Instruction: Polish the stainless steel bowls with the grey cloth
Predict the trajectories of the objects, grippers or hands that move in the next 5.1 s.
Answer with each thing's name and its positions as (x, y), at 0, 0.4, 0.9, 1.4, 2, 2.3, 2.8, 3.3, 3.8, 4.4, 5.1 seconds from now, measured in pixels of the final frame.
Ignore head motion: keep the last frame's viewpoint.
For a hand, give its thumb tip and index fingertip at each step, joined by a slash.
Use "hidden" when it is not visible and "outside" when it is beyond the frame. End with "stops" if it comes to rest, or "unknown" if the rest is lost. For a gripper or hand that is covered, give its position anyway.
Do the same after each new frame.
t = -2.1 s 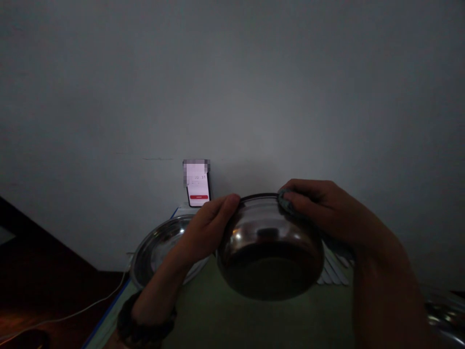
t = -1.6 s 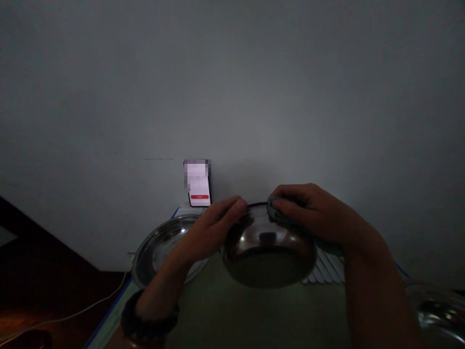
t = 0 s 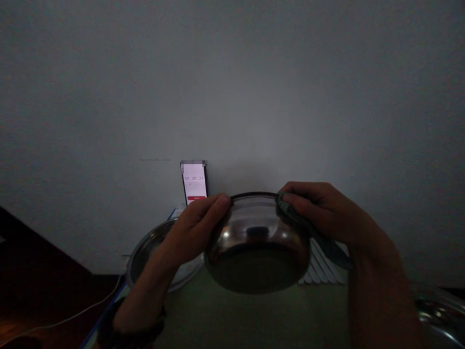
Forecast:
stainless steel bowl: (257, 243) (266, 241) (260, 249) (269, 232) (261, 261) (266, 236) (247, 217) (252, 256) (252, 197) (254, 250) (261, 232)
grey cloth: (305, 225) (292, 215) (317, 229) (311, 208) (292, 233) (309, 217) (305, 214) (273, 221) (300, 204) (265, 212) (292, 204)
left hand: (231, 197)/(224, 224) (239, 199)/(237, 219) (233, 194)/(231, 217) unknown
right hand: (281, 199)/(282, 215) (277, 196)/(277, 210) (281, 195)/(283, 213) (289, 187)/(287, 201) (269, 211)/(273, 228) (286, 189)/(282, 203) (288, 179)/(288, 197) (259, 205)/(260, 218) (291, 164)/(281, 169) (259, 199)/(258, 212) (277, 185)/(271, 194)

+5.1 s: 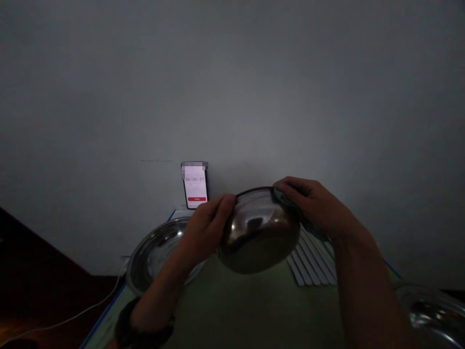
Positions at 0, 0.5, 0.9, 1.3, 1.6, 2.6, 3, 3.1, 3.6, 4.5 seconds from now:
stainless steel bowl: (259, 231) (261, 205) (241, 210) (240, 210) (238, 201) (241, 194) (250, 217) (254, 213) (236, 198) (237, 188)
grey cloth: (289, 204) (305, 197) (260, 181) (258, 187) (279, 196) (260, 187) (266, 201) (272, 196) (282, 197) (275, 193)
left hand: (235, 197)/(230, 221) (223, 191)/(230, 206) (216, 179)/(232, 199) (220, 180)/(229, 206) (185, 170)/(210, 191) (216, 187)/(234, 193) (249, 195)/(246, 233) (243, 196)/(243, 234) (185, 173)/(216, 179) (197, 175)/(225, 173)
right hand: (275, 185)/(269, 194) (301, 163)/(290, 168) (247, 188)/(232, 172) (220, 208)/(221, 173) (285, 168)/(266, 159) (229, 204)/(230, 169) (262, 185)/(247, 165) (275, 179)/(258, 161) (289, 169)/(271, 156) (282, 172)/(275, 160)

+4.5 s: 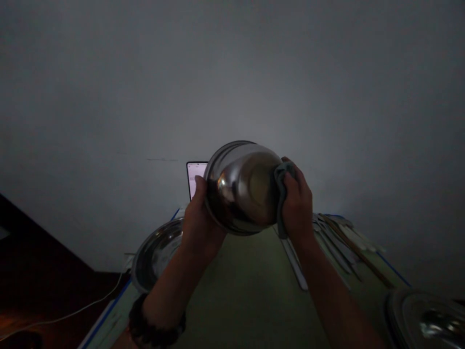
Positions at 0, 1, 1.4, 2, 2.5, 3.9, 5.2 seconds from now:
stainless steel bowl: (243, 188) (254, 218) (244, 214) (248, 215) (244, 217) (232, 196) (245, 188)
grey cloth: (282, 194) (274, 202) (251, 194) (250, 198) (249, 196) (269, 197) (252, 202)
left hand: (204, 175)/(232, 173) (235, 185)/(244, 217) (227, 181)/(239, 211) (235, 185)/(250, 215) (228, 184)/(241, 213) (191, 178)/(219, 176) (231, 188)/(252, 212)
right hand: (289, 173)/(282, 161) (273, 180)/(263, 168) (249, 190)/(249, 171) (245, 193)/(248, 165) (237, 203)/(225, 186) (275, 178)/(267, 161) (241, 202)/(258, 164)

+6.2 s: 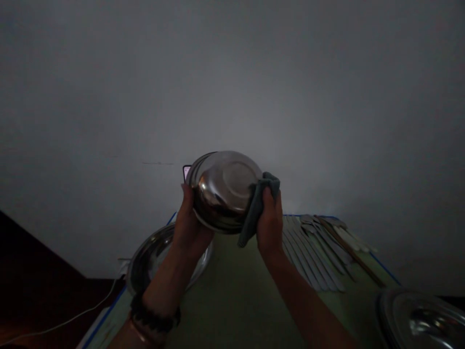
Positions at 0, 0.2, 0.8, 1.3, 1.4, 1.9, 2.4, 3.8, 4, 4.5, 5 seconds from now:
stainless steel bowl: (225, 192) (230, 188) (248, 211) (230, 212) (227, 207) (229, 204) (231, 191) (249, 213) (276, 225) (323, 240) (334, 241)
grey cloth: (256, 206) (257, 204) (265, 206) (234, 215) (244, 229) (266, 216) (239, 243) (278, 268) stops
small stainless steel bowl: (432, 327) (432, 327) (432, 327) (432, 327) (432, 327) (432, 327) (432, 327) (432, 327) (432, 327) (432, 327) outside
left hand: (189, 180)/(217, 175) (203, 185)/(225, 178) (231, 195)/(232, 231) (221, 185)/(229, 208) (217, 183)/(221, 202) (197, 184)/(216, 184) (208, 194)/(226, 188) (257, 259)/(273, 252) (277, 275)/(281, 233) (314, 237)/(299, 220) (311, 217)/(304, 213)
right hand: (267, 189)/(263, 180) (271, 186)/(264, 183) (271, 187)/(265, 172) (227, 224)/(220, 195) (243, 218)/(237, 192) (275, 196)/(268, 187) (248, 226)/(261, 211) (301, 202)/(273, 200) (306, 224)/(300, 207) (417, 277)/(426, 265) outside

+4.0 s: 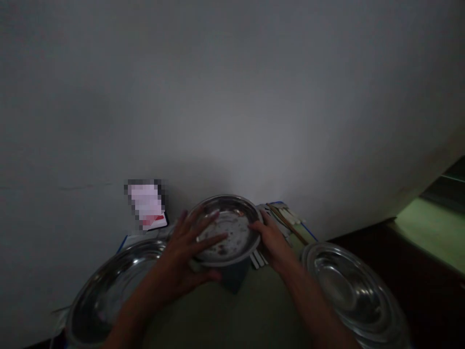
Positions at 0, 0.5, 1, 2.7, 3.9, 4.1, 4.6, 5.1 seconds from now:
stainless steel bowl: (224, 231) (265, 229) (272, 228) (332, 295) hidden hidden hidden hidden
grey cloth: (234, 276) (234, 276) (234, 276) (234, 276) (224, 266) (224, 271) stops
stainless steel bowl: (116, 291) (116, 291) (116, 291) (116, 291) (116, 291) (116, 291) (122, 298) (139, 289)
small stainless steel bowl: (347, 288) (347, 288) (347, 289) (337, 285) (309, 266) stops
left hand: (222, 275)/(224, 239) (258, 229)/(248, 217) (253, 214)/(251, 211) (308, 265)/(290, 245) (174, 266)/(165, 274) (164, 286)/(163, 293) (166, 302)/(168, 293) (123, 269)/(126, 257)
right hand: (248, 223)/(246, 207) (318, 237)/(324, 227) (342, 258)/(341, 255) (327, 254)/(330, 247) (209, 259)/(213, 248) (203, 268)/(209, 254) stops

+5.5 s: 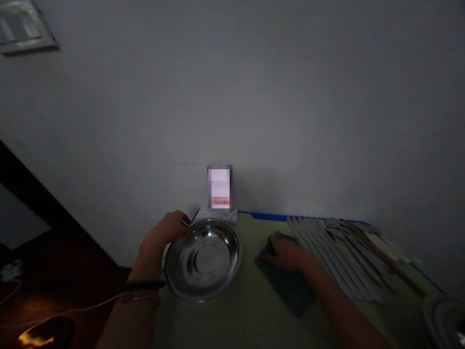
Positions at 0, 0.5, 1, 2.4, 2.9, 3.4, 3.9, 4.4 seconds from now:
grey cloth: (287, 275) (287, 276) (294, 284) (322, 223) (287, 232) (280, 221) (274, 233) (281, 208)
stainless steel bowl: (204, 258) (201, 254) (235, 234) (260, 209) (281, 224) (282, 220) (283, 215) (297, 227)
left hand: (188, 232)/(191, 229) (190, 223)/(190, 223) (209, 199)/(211, 196) (248, 198)/(242, 192) (255, 198)/(263, 195) unknown
right hand: (263, 260)/(268, 251) (263, 259)/(269, 251) (276, 211)/(261, 240) (321, 194)/(321, 204) (279, 207)/(274, 207) (280, 206)/(280, 203) (256, 224)/(251, 198) (270, 204)/(283, 178)

